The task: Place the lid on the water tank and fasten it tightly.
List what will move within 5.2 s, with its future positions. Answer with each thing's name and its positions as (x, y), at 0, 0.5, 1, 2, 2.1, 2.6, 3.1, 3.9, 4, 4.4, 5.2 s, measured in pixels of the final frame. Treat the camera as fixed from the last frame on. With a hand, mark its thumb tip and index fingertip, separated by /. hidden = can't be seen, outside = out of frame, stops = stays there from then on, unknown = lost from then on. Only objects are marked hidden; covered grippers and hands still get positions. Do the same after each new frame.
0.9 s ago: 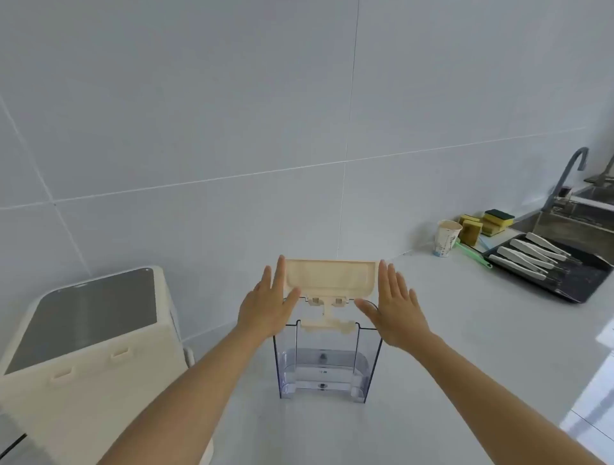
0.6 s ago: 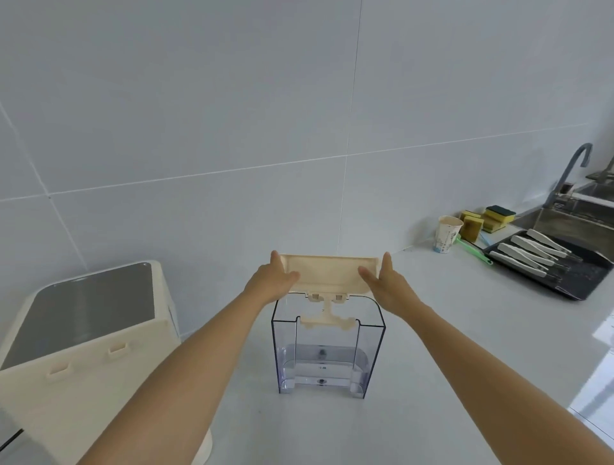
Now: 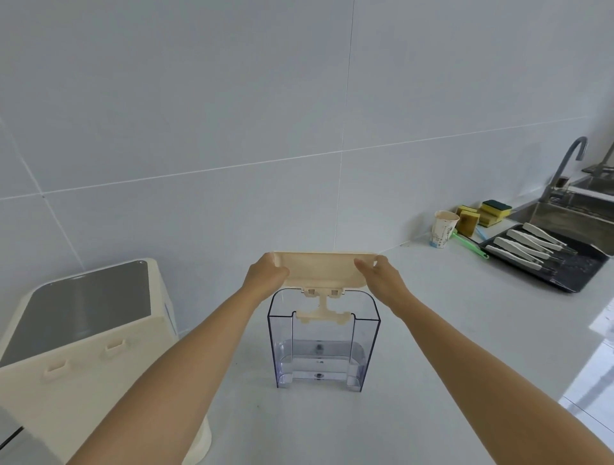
cream plastic tank lid: (324, 269) (323, 281) (323, 297) (323, 303) (323, 303) (323, 303) (321, 304) (310, 321) stops
clear plastic water tank: (322, 345) (322, 345) (322, 345) (321, 351) (320, 351) (321, 353) (324, 355) (305, 390) (299, 387) (299, 380) (308, 376)
left hand: (285, 269)/(277, 255) (278, 285)/(274, 279) (286, 313)/(270, 299) (283, 351)/(261, 305) (284, 353)/(263, 305) (298, 343)/(260, 309) (313, 326)/(262, 302) (312, 311)/(314, 296) (310, 307)/(314, 295) (310, 306)/(294, 273) (305, 354)/(288, 317)
right hand: (357, 256)/(370, 259) (366, 286)/(377, 276) (363, 312)/(374, 301) (368, 340)/(379, 307) (365, 342)/(378, 307) (370, 296)/(384, 295) (355, 303)/(358, 303) (308, 344)/(321, 362) (304, 346)/(310, 361) (320, 328)/(330, 360) (313, 288)/(311, 277)

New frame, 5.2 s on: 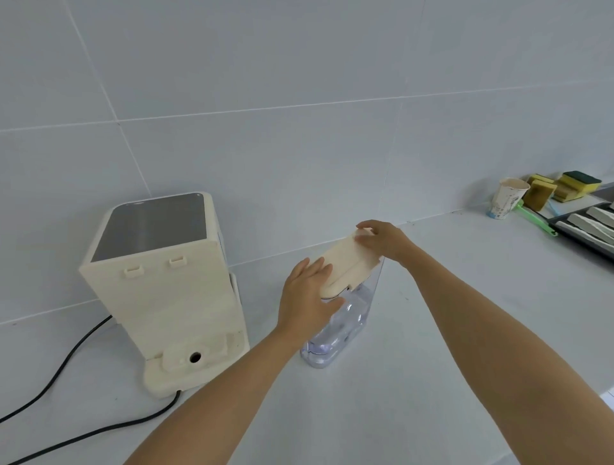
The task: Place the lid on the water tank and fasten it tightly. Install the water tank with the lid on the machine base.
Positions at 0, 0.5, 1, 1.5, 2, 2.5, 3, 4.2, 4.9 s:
cream plastic tank lid: (345, 264) (343, 264) (343, 265) (342, 266) (289, 232) (187, 226) (144, 231) (161, 261) (162, 269)
clear plastic water tank: (342, 316) (337, 312) (336, 314) (335, 316) (291, 291) (196, 301) (160, 301) (169, 322) (171, 328)
left hand: (342, 294)/(329, 258) (319, 295)/(317, 240) (314, 299)/(286, 239) (314, 306)/(297, 265) (262, 289)/(247, 263) (163, 301)/(142, 260) (122, 306)/(103, 274) (135, 324)/(115, 295) (136, 330)/(115, 301)
right hand: (356, 235)/(355, 226) (374, 250)/(382, 248) (373, 279)/(395, 251) (356, 322)/(373, 287) (314, 289)/(327, 252) (228, 285)/(232, 245) (188, 286)/(193, 249) (194, 308)/(205, 263) (196, 313)/(211, 263)

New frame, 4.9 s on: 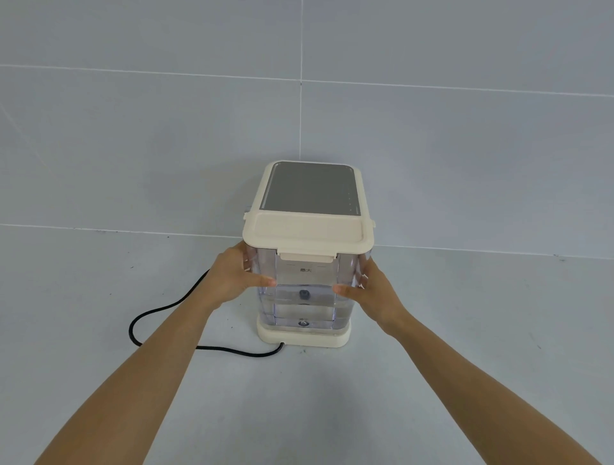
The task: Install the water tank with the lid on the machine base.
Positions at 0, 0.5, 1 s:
left hand: (278, 282)/(265, 249) (277, 283)/(264, 257) (280, 278)/(262, 237)

